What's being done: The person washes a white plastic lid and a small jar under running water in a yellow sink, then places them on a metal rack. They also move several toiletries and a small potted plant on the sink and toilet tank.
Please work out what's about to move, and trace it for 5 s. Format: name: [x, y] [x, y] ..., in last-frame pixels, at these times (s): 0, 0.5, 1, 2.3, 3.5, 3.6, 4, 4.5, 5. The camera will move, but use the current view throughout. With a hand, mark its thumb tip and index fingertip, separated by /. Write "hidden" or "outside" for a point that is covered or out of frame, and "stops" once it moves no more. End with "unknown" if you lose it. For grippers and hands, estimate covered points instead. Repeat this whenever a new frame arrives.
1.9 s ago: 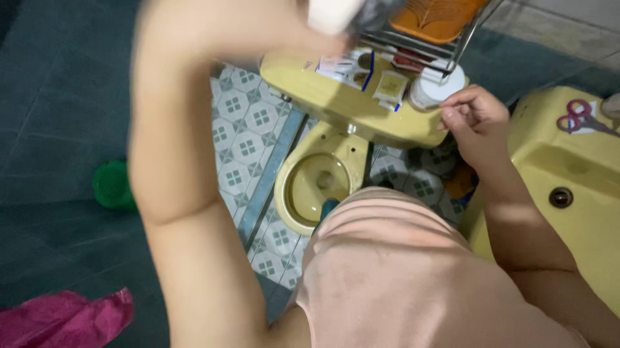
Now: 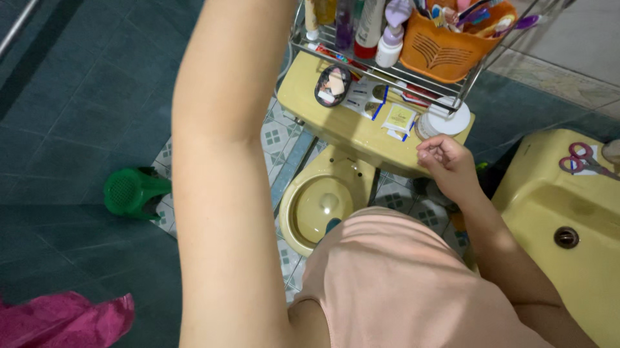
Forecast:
black soap dish with soap: [332, 85] [332, 85] [332, 85] [332, 85] [332, 85] [332, 85] [331, 82] [350, 110] [503, 193]
green soap dish: hidden [334, 56] [304, 91] [316, 91] [304, 80] [306, 80] [303, 83] [308, 84] [401, 131]
right hand: [421, 155]/[420, 150] [397, 169]/[396, 165] [394, 172]/[393, 169] [446, 183]/[456, 185] [373, 157]/[377, 140] [354, 145]/[358, 131] [341, 102]/[347, 92] [360, 135]/[368, 129] [486, 216]/[500, 211]

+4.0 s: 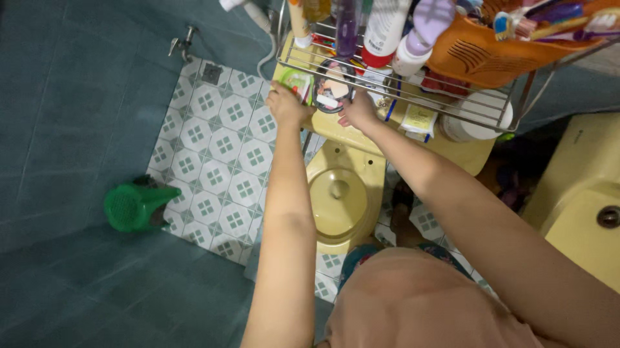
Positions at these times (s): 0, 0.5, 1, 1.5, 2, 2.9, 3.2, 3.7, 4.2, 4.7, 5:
black soap dish with soap: [333, 87] [369, 134] [562, 219] outside outside outside stops
green soap dish: [296, 87] [303, 88] [437, 158] outside [614, 223] [611, 243] stops
white bottle with lilac pump: [415, 48] [415, 48] [415, 48] [415, 48] [415, 48] [415, 48] [415, 48] [460, 30] [455, 48] [356, 107] [335, 71]
left hand: [313, 109]/[268, 80] [319, 109]/[275, 75] [421, 180]/[403, 125] [603, 279]/[609, 219] [601, 238]/[586, 192] [395, 162]/[376, 141] [385, 92]/[373, 71] [472, 59]/[465, 35] [463, 36]/[453, 25] [358, 95]/[353, 88] [338, 68]/[334, 60]
right hand: [344, 100]/[349, 86] [376, 144]/[383, 135] [531, 222]/[545, 214] [596, 258]/[601, 260] [598, 248]/[608, 244] [501, 185]/[517, 174] [491, 178]/[506, 167] [544, 136]/[566, 116] [500, 114]/[504, 86] [463, 159]/[458, 148] [472, 168]/[467, 155]

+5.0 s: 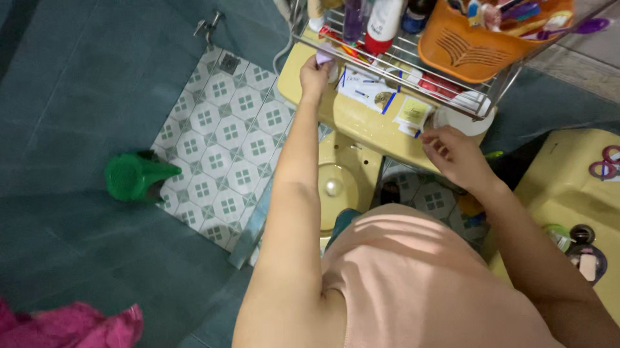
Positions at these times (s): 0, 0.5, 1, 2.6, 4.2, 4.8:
white bottle with lilac pump: [327, 64] hidden hidden hidden [343, 43] [343, 43]
white tube with red cap: [383, 24] [391, 3] [371, 48] hidden [341, 53] [341, 53]
clear purple bottle: [354, 20] hidden hidden [354, 68] [324, 81] [324, 81]
orange tube with white cap: [316, 14] [316, 14] hidden hidden [351, 48] [469, 143]
left hand: [331, 62]/[328, 55] [390, 16]/[379, 12] [354, 23]/[340, 32] [330, 43]/[338, 30] [331, 12]/[320, 18] [329, 91]/[300, 77]
right hand: [425, 148]/[423, 137] [411, 138]/[408, 127] [422, 149]/[419, 138] [432, 161]/[431, 150] [406, 136]/[402, 122] [438, 160]/[440, 157]

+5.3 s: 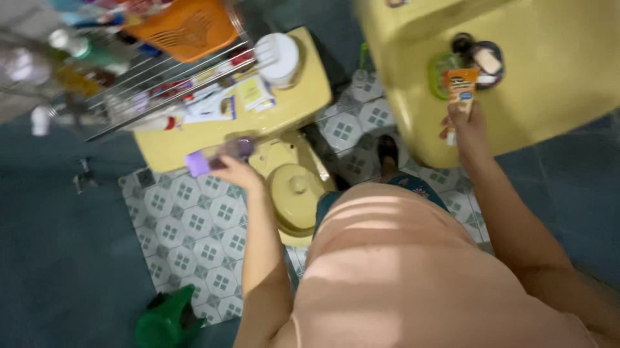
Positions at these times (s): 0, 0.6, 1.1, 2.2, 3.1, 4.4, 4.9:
white bottle with lilac pump: [136, 104] [136, 104] [136, 104] [136, 104] [175, 123] hidden [425, 116]
white tube with red cap: [150, 123] [150, 123] [150, 123] [151, 149] [344, 130] [478, 81] [478, 81]
clear purple bottle: [219, 157] [468, 107] [459, 84] [423, 98] stops
orange tube with white cap: [460, 99] [476, 107] [493, 78] stops
left hand: [221, 150]/[210, 151] [455, 106]/[443, 98] [449, 131]/[449, 125] [140, 154]/[144, 156] [174, 117]/[179, 119] [262, 91]/[265, 86] unknown
right hand: [450, 108]/[456, 104] [494, 110]/[483, 99] [461, 102]/[450, 83] [284, 159]/[277, 151] [344, 146]/[340, 135] [417, 97]/[413, 82] [321, 141]/[311, 128]

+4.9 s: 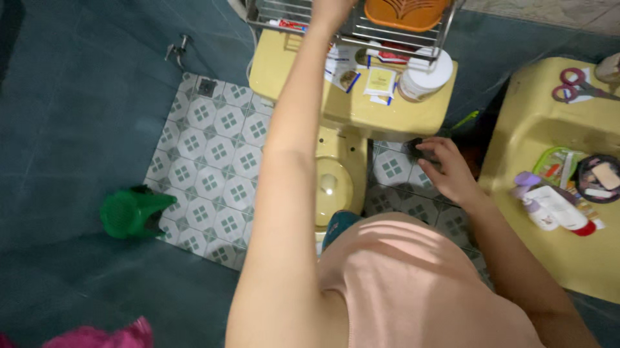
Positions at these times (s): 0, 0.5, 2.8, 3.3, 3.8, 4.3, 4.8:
brown bottle with blue label: hidden [326, 14] [464, 74] [482, 85] [479, 97] [487, 106] [472, 124]
right hand: [421, 163]/[421, 147] [426, 162]/[426, 149] [512, 82]/[456, 78] [520, 104]/[477, 81] [516, 104]/[449, 135] [522, 119]/[454, 144] [489, 138]/[431, 135]

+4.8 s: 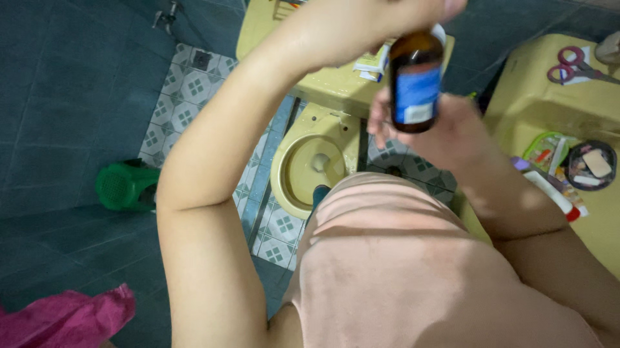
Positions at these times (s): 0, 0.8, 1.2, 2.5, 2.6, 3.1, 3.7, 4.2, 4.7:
brown bottle with blue label: [416, 82] [438, 32] [433, 7] [444, 0] stops
clear bottle with green cap: hidden hidden hidden outside outside hidden hidden [465, 81] outside
left hand: [434, 15]/[415, 36] [331, 100]/[332, 100] outside [432, 122]/[432, 114] [421, 122]/[420, 117] [338, 56]/[337, 51] outside [448, 96]/[456, 62] [469, 118]/[477, 93]
right hand: [437, 98]/[385, 96] [422, 37]/[431, 26] [435, 27]/[440, 17] [607, 98]/outside outside [577, 96]/outside [429, 112]/[443, 96] [438, 112]/[451, 83] [619, 91]/outside

